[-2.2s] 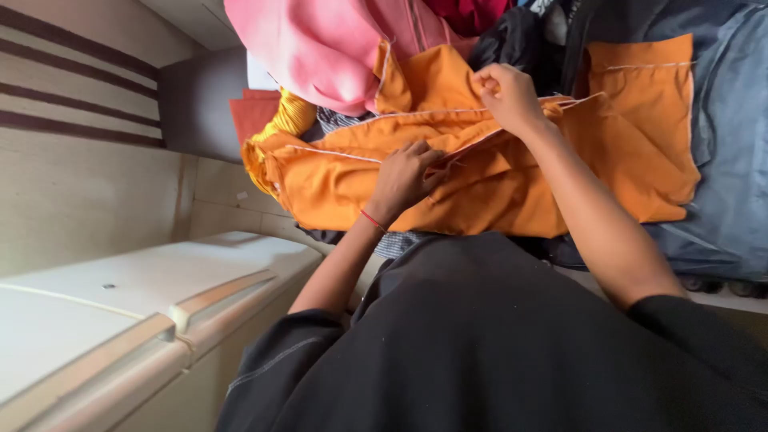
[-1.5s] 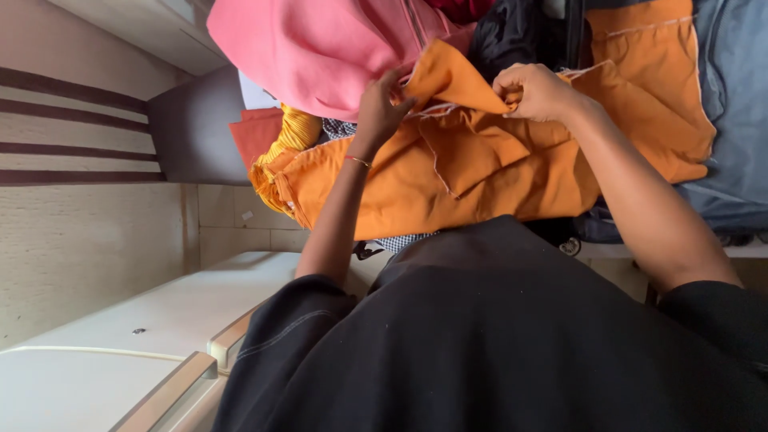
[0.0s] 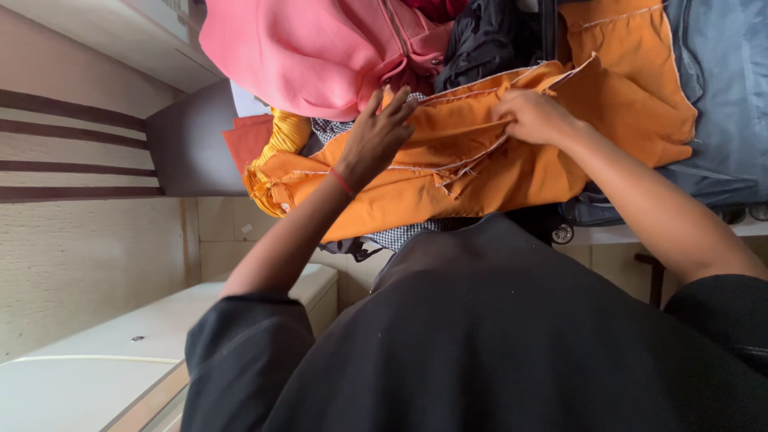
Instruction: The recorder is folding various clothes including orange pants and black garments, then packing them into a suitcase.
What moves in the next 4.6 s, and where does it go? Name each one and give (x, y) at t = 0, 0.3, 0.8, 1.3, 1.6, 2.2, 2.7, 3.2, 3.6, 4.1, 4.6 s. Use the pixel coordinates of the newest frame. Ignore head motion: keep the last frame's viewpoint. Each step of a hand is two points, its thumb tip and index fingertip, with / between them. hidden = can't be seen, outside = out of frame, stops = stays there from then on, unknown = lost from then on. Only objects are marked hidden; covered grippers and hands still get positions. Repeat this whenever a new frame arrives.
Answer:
orange pants: (486, 144) (483, 148) (483, 149) (483, 155) (484, 157) (480, 154) (476, 147) (452, 157) (454, 164) (466, 156) (471, 148)
left hand: (399, 135)/(402, 129) (386, 184)/(408, 160) (426, 172)/(434, 148) (434, 202)/(438, 171) (411, 198)/(409, 167) (316, 122)/(323, 122) (300, 163)/(287, 165) (263, 162)/(251, 170) (249, 199)/(239, 202) (249, 163)/(245, 159) (384, 142)/(374, 143)
right hand: (511, 127)/(496, 121) (507, 130)/(511, 117) (485, 148)/(482, 140) (521, 166)/(500, 140) (536, 155)/(522, 144) (524, 84)/(522, 73) (485, 145)/(476, 128) (489, 145)/(484, 134) (485, 148)/(480, 137) (493, 148)/(486, 136) (449, 160)/(439, 147)

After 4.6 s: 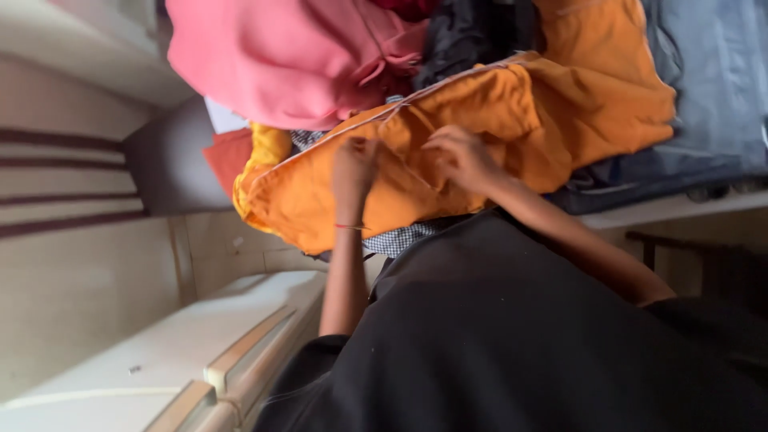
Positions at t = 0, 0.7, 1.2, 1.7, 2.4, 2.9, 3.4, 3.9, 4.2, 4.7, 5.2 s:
orange pants: (462, 138) (467, 145) (493, 133) (519, 130) (535, 129) (500, 142) (497, 134) (541, 113) (523, 137) (486, 153) (480, 144)
left hand: (375, 142)/(365, 144) (371, 145)/(355, 128) (437, 153)/(420, 133) (610, 103)/(608, 88) (629, 35)/(625, 16) (556, 5)/outside outside (661, 40)/(676, 27) (627, 125)/(634, 114) (621, 142)/(623, 130) (617, 162)/(622, 147)
right hand: (442, 153)/(431, 141) (505, 120)/(519, 109) (555, 108)/(562, 104) (673, 110)/(668, 107) (669, 18)/outside outside outside outside (738, 75)/(713, 71) (656, 109)/(675, 97) (653, 90)/(649, 103)

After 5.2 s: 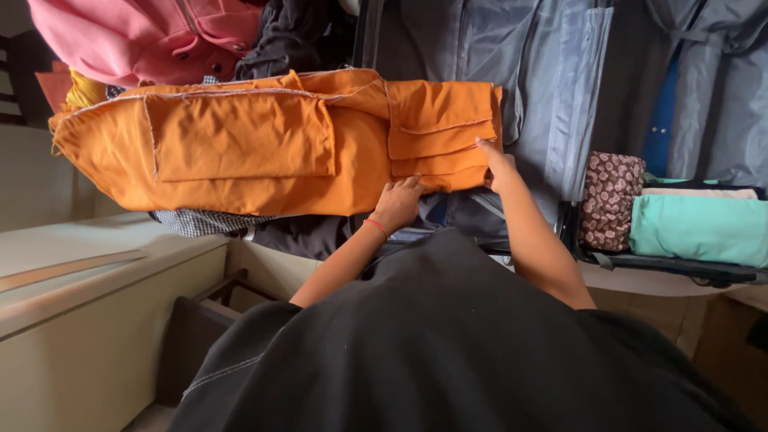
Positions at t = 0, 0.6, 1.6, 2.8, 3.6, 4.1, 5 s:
orange pants: (282, 144) (263, 147) (266, 145) (261, 150) (223, 147) (235, 146) (271, 146)
left hand: (412, 200)/(424, 186) (378, 133)/(373, 117) (399, 111)/(407, 87) (437, 72)/(437, 60) (320, 38)/(326, 38) (272, 65)/(274, 58) (312, 75)/(356, 82)
right hand: (477, 139)/(483, 151) (422, 155)/(429, 151) (443, 171)/(451, 160) (445, 175)/(443, 163) (319, 194)/(327, 169) (317, 214)/(322, 205) (342, 211)/(349, 201)

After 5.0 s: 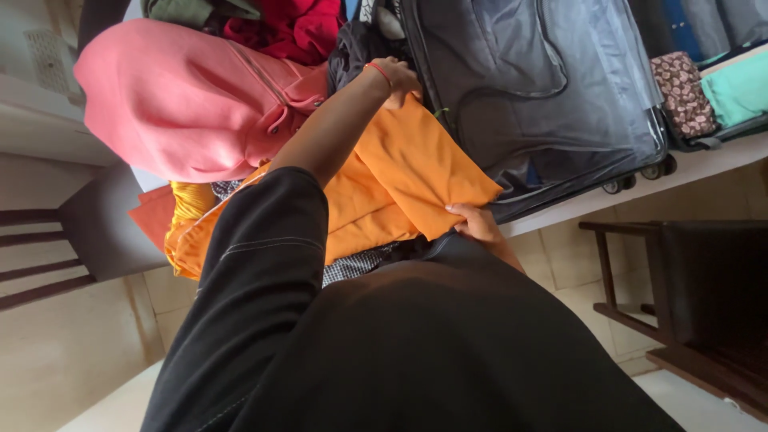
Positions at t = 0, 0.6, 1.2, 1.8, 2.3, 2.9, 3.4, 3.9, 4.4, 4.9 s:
orange pants: (366, 186) (377, 185) (374, 164) (363, 161) (365, 176) (353, 183) (357, 182) (366, 179) (284, 196) (270, 211)
left hand: (384, 109)/(419, 100) (449, 114)/(436, 117) (396, 101)/(400, 85) (394, 82)/(402, 49) (403, 68)/(395, 43) (366, 111)/(358, 103) (388, 75)/(405, 43) (399, 116)/(406, 105) (295, 89)/(287, 85) (233, 133)/(242, 112)
right hand: (454, 215)/(453, 204) (470, 214)/(466, 199) (463, 202)/(463, 193) (457, 209)/(449, 203) (461, 191)/(459, 192) (454, 201)/(451, 187) (455, 203)/(457, 189) (460, 213)/(461, 205) (375, 220)/(350, 208) (335, 219)/(325, 210)

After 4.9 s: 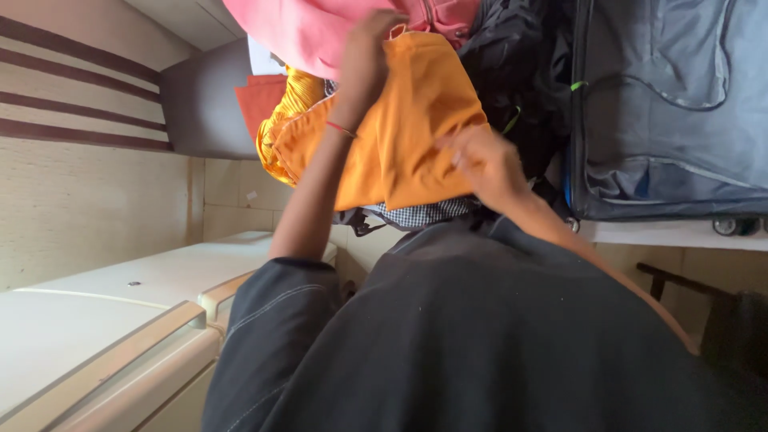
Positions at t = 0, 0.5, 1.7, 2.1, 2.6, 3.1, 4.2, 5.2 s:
orange pants: (390, 132) (381, 131) (434, 114) (407, 121) (408, 115) (422, 124) (441, 139) (457, 130)
left hand: (383, 39)/(402, 19) (448, 97)/(440, 71) (518, 8)/(498, 1) (499, 104)/(478, 57) (446, 158)/(430, 155) (502, 167)/(511, 152) (484, 168)/(477, 154) (531, 159)/(500, 132)
right hand: (455, 162)/(448, 150) (469, 184)/(477, 148) (512, 171)/(512, 162) (503, 183)/(500, 177) (486, 116)/(501, 81) (443, 124)/(443, 72) (475, 40)/(486, 35) (494, 108)/(486, 77)

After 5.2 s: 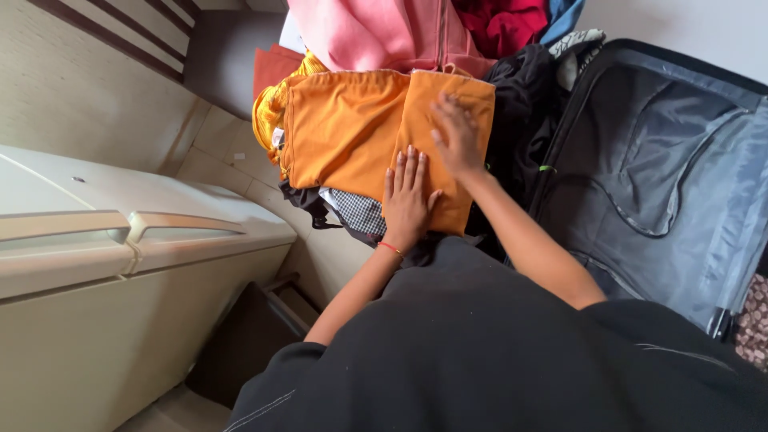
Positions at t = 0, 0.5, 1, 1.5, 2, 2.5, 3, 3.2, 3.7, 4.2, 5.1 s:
orange pants: (390, 138) (381, 137) (393, 161) (441, 167) (400, 126) (369, 114) (380, 117) (389, 123) (398, 134) (374, 127) (375, 130)
left hand: (441, 187)/(421, 152) (439, 134)/(470, 126) (469, 139)/(481, 149) (535, 111)/(536, 109) (488, 38)/(488, 36) (350, 98)/(355, 74) (408, 119)/(424, 87) (456, 70)/(462, 64) (456, 61)/(461, 53) (380, 171)/(377, 129) (378, 180)/(371, 139)
right hand: (432, 135)/(430, 104) (452, 198)/(470, 197) (451, 199)/(463, 186) (498, 204)/(514, 190) (436, 160)/(455, 142) (374, 135)/(377, 125) (410, 179)/(424, 152) (434, 198)/(432, 173) (432, 209)/(429, 203) (444, 147)/(441, 139) (372, 86)/(404, 57)

